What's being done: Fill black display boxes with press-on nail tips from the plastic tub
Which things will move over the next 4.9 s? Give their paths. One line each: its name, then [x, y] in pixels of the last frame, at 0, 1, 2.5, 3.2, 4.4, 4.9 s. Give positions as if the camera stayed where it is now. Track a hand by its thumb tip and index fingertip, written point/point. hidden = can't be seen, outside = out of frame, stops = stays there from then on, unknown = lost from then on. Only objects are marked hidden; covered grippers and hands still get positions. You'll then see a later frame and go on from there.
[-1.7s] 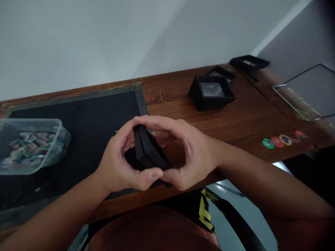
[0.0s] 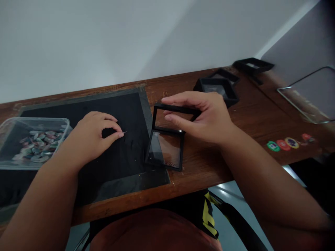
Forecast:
press-on nail tip: [125, 132] [148, 135] hidden hidden [149, 135] [150, 145]
left hand: [125, 133]/[121, 134] [150, 133]/[147, 138] [163, 156]/[167, 146] [155, 139]/[155, 142] [154, 137]/[141, 135] [114, 117]/[109, 114]
right hand: [167, 119]/[159, 106] [158, 139]/[154, 135] [212, 94]/[202, 91] [177, 116]/[172, 121] [147, 140]/[143, 131] [149, 151]/[145, 142]

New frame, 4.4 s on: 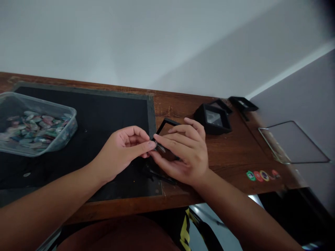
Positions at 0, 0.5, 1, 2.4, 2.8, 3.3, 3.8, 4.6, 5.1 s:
press-on nail tip: [155, 144] [152, 153] [156, 153] hidden hidden [160, 156] stops
press-on nail tip: hidden hidden hidden [160, 151] [161, 149] [169, 158] [163, 157] [166, 158] [168, 158]
press-on nail tip: hidden hidden hidden [156, 149] [155, 146] [153, 147] [161, 164] stops
left hand: [161, 147]/[148, 143] [130, 121]/[125, 117] [50, 116]/outside [159, 152]/[161, 146] [151, 149]/[157, 144] [148, 144]/[152, 147] [157, 161]/[160, 165] [153, 158]/[156, 166] [154, 159]/[157, 164]
right hand: [152, 148]/[152, 140] [151, 159]/[148, 149] [157, 155]/[154, 149] [156, 158]/[156, 156] [159, 157]/[161, 157] [172, 154]/[174, 165] [169, 159]/[170, 162] [169, 161]/[168, 154] [163, 167]/[165, 166]

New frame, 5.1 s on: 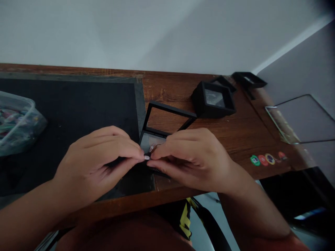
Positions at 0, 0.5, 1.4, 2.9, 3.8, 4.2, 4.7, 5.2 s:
press-on nail tip: [147, 158] [150, 164] [169, 151] [157, 149] hidden hidden hidden hidden
left hand: [138, 154]/[141, 160] [144, 162]/[149, 164] [142, 154]/[143, 145] [145, 154]/[144, 151] [139, 146]/[138, 148] [145, 152]/[142, 144] [55, 122]/[55, 109] [20, 127]/[18, 117]
right hand: [149, 163]/[153, 161] [152, 165]/[162, 169] [175, 153]/[178, 159] [160, 153]/[160, 154] [151, 152]/[161, 159] [176, 157]/[183, 172] [201, 152]/[198, 166] [195, 131]/[198, 124]

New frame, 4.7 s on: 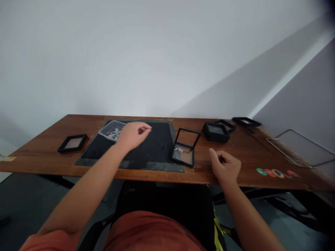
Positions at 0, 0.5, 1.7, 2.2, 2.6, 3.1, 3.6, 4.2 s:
left hand: [149, 132]/[147, 129] [126, 137]/[124, 134] [188, 153]/[182, 149] [184, 154]/[181, 151] [184, 157]/[184, 153] [186, 156]/[185, 150] stops
right hand: [209, 150]/[212, 162] [208, 146]/[211, 144] [188, 160]/[191, 153] [183, 161]/[183, 159] [184, 161]/[184, 159] [187, 157]/[187, 155] [187, 159]/[185, 158] [185, 159]/[186, 156]

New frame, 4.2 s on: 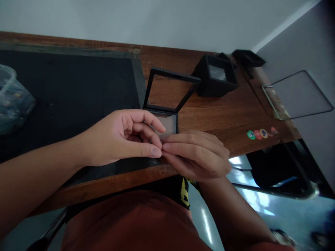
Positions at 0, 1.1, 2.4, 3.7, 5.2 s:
press-on nail tip: hidden [165, 150] [171, 126] [164, 125] [166, 125]
press-on nail tip: hidden hidden [152, 127] hidden [160, 147]
left hand: [161, 154]/[165, 136] [162, 151]/[161, 144] [156, 129]/[170, 124] [156, 129]/[160, 119] [161, 151]/[167, 129]
right hand: [159, 151]/[161, 148] [162, 153]/[166, 155] [170, 127]/[174, 130] [160, 131]/[163, 123] [156, 150]/[156, 144]

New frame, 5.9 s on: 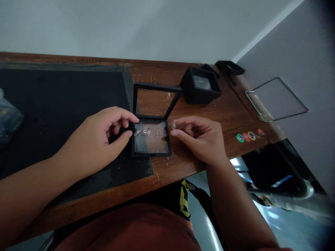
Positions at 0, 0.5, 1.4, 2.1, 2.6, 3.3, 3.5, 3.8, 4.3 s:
press-on nail tip: [173, 126] [162, 134] stops
left hand: [131, 132]/[138, 125] [140, 134]/[142, 131] [143, 136]/[140, 130] [140, 136]/[141, 129] [140, 131]/[141, 122] [140, 137]/[143, 120] [134, 128]/[143, 117] [111, 122]/[109, 129] [137, 135]/[133, 139]
right hand: [169, 131]/[170, 124] [160, 139]/[160, 129] [160, 138]/[159, 130] [160, 138]/[158, 129] [158, 139]/[159, 130] [162, 139]/[161, 130] [171, 132]/[165, 132] [196, 115]/[192, 128] [165, 137]/[171, 141]

